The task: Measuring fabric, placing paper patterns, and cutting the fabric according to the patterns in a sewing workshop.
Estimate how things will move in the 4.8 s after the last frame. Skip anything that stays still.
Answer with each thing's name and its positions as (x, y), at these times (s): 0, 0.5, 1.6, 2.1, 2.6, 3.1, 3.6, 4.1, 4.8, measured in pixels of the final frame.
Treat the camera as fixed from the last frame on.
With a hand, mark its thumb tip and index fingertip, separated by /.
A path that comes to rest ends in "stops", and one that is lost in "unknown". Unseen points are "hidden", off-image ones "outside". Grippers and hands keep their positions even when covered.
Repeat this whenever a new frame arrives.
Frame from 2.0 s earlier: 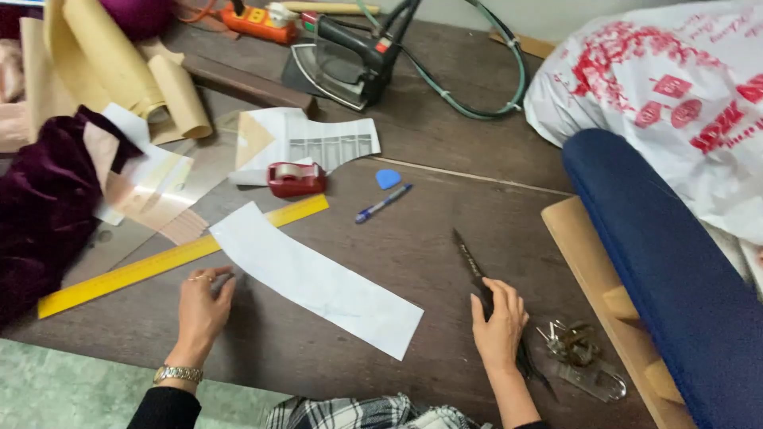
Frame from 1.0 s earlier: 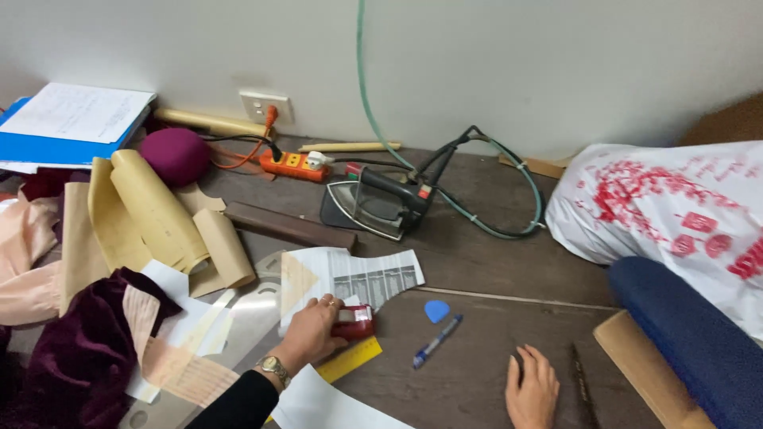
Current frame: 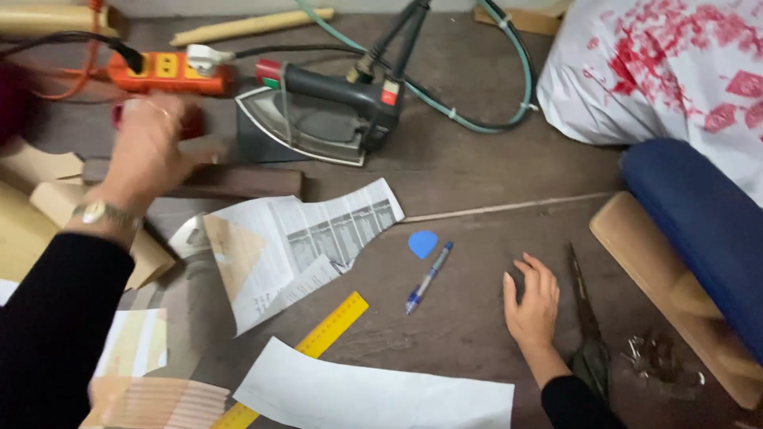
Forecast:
curved white paper pattern strip: (372, 399) (372, 399) (372, 399) (367, 414) outside (499, 329) (484, 345) (478, 347) (478, 352)
yellow ruler: (304, 352) (304, 352) outside outside outside (225, 415) (226, 411) (227, 413) outside
left hand: (223, 153)/(198, 114) (271, 258)/(259, 234) outside outside outside outside outside outside outside
right hand: (509, 278)/(515, 264) (513, 275)/(522, 266) (434, 389)/(438, 370) (405, 419)/(407, 402) outside (538, 341)/(535, 349) (528, 339)/(534, 355) (518, 343)/(530, 359) (521, 351)/(535, 370)

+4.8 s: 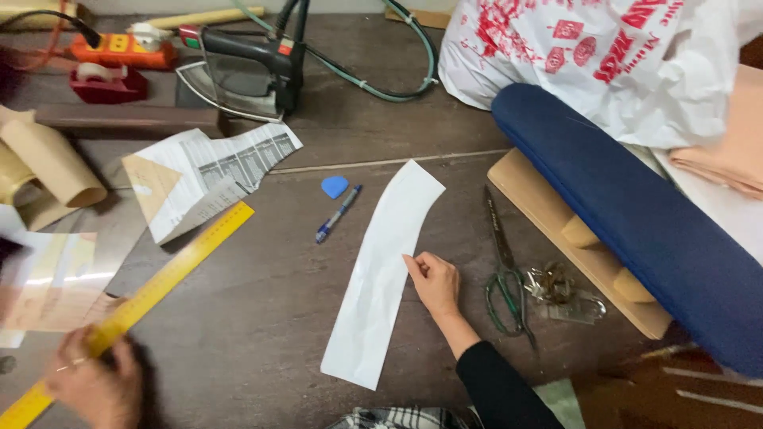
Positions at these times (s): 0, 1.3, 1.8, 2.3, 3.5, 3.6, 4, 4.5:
yellow ruler: (119, 322) (162, 291) stops
blue ballpoint pen: (339, 213) (142, 199) (170, 209) stops
left hand: (118, 339)/(88, 329) (131, 218)/(129, 210) (330, 283)/(321, 275) (359, 301)/(351, 296) (351, 301)/(343, 312) stops
right hand: (406, 258)/(421, 277) (409, 255)/(423, 274) (411, 256)/(419, 271) (412, 260)/(420, 273) (420, 268)/(407, 264) stops

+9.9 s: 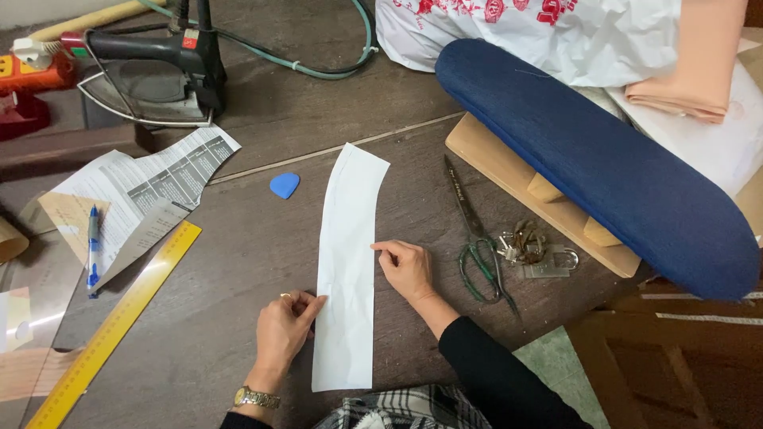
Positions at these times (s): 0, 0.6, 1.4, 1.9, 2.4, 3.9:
curved white paper pattern strip: (346, 266) (346, 266) (346, 266) (334, 266) (295, 284) (364, 218)
yellow ruler: (110, 336) (110, 336) (110, 336) (110, 336) (110, 336) (89, 392)
left hand: (323, 298)/(317, 314) (322, 299)/(317, 314) (321, 298)/(316, 313) (323, 305)/(321, 313) (246, 296)/(253, 305) (120, 343)/(115, 335)
right hand: (389, 250)/(373, 248) (387, 250)/(372, 248) (385, 246)/(375, 232) (361, 273)/(362, 261) (354, 264)/(345, 252) (378, 221)/(390, 234)

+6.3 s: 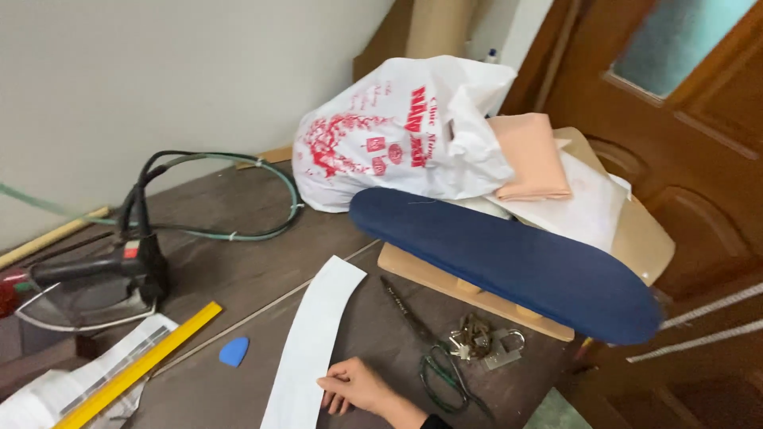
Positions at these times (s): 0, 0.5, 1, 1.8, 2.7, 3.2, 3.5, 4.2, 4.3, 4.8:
curved white paper pattern strip: (306, 354) (296, 375) (292, 376) (292, 375) (283, 380) stops
yellow ruler: (101, 398) (101, 398) (101, 398) (101, 398) (100, 408) (71, 409) (57, 428) (72, 405) stops
printed paper pattern piece: (95, 384) (95, 384) (95, 384) (95, 384) (93, 422) (136, 418) outside outside outside outside
right hand: (319, 380)/(322, 396) (313, 388)/(315, 401) (304, 394)/(309, 412) (310, 394)/(313, 407) outside outside outside outside outside outside

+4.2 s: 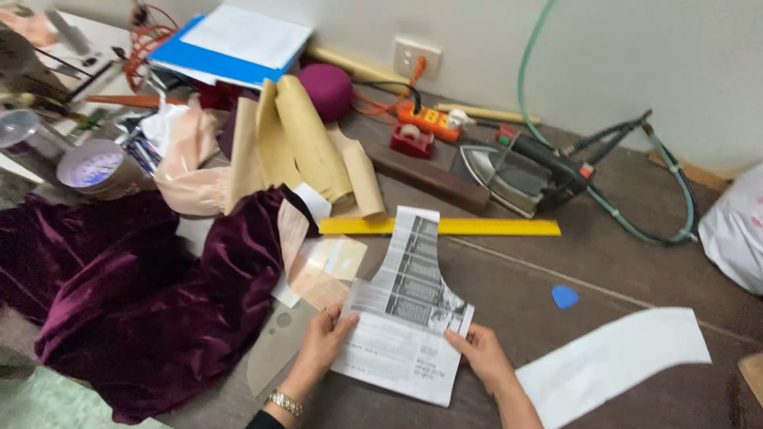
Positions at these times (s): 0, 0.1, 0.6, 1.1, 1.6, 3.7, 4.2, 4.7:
printed paper pattern piece: (405, 316) (403, 317) (418, 307) (351, 206) (274, 137) hidden hidden hidden
left hand: (358, 315)/(364, 316) (355, 316)/(362, 314) (369, 322)/(370, 319) (299, 240)/(303, 248) (240, 173)/(212, 178) (348, 244)/(355, 244) unknown
right hand: (447, 335)/(443, 335) (444, 333)/(441, 335) (460, 323)/(468, 337) (457, 323)/(451, 329) (459, 323)/(450, 329) (593, 388)/(583, 389) outside outside

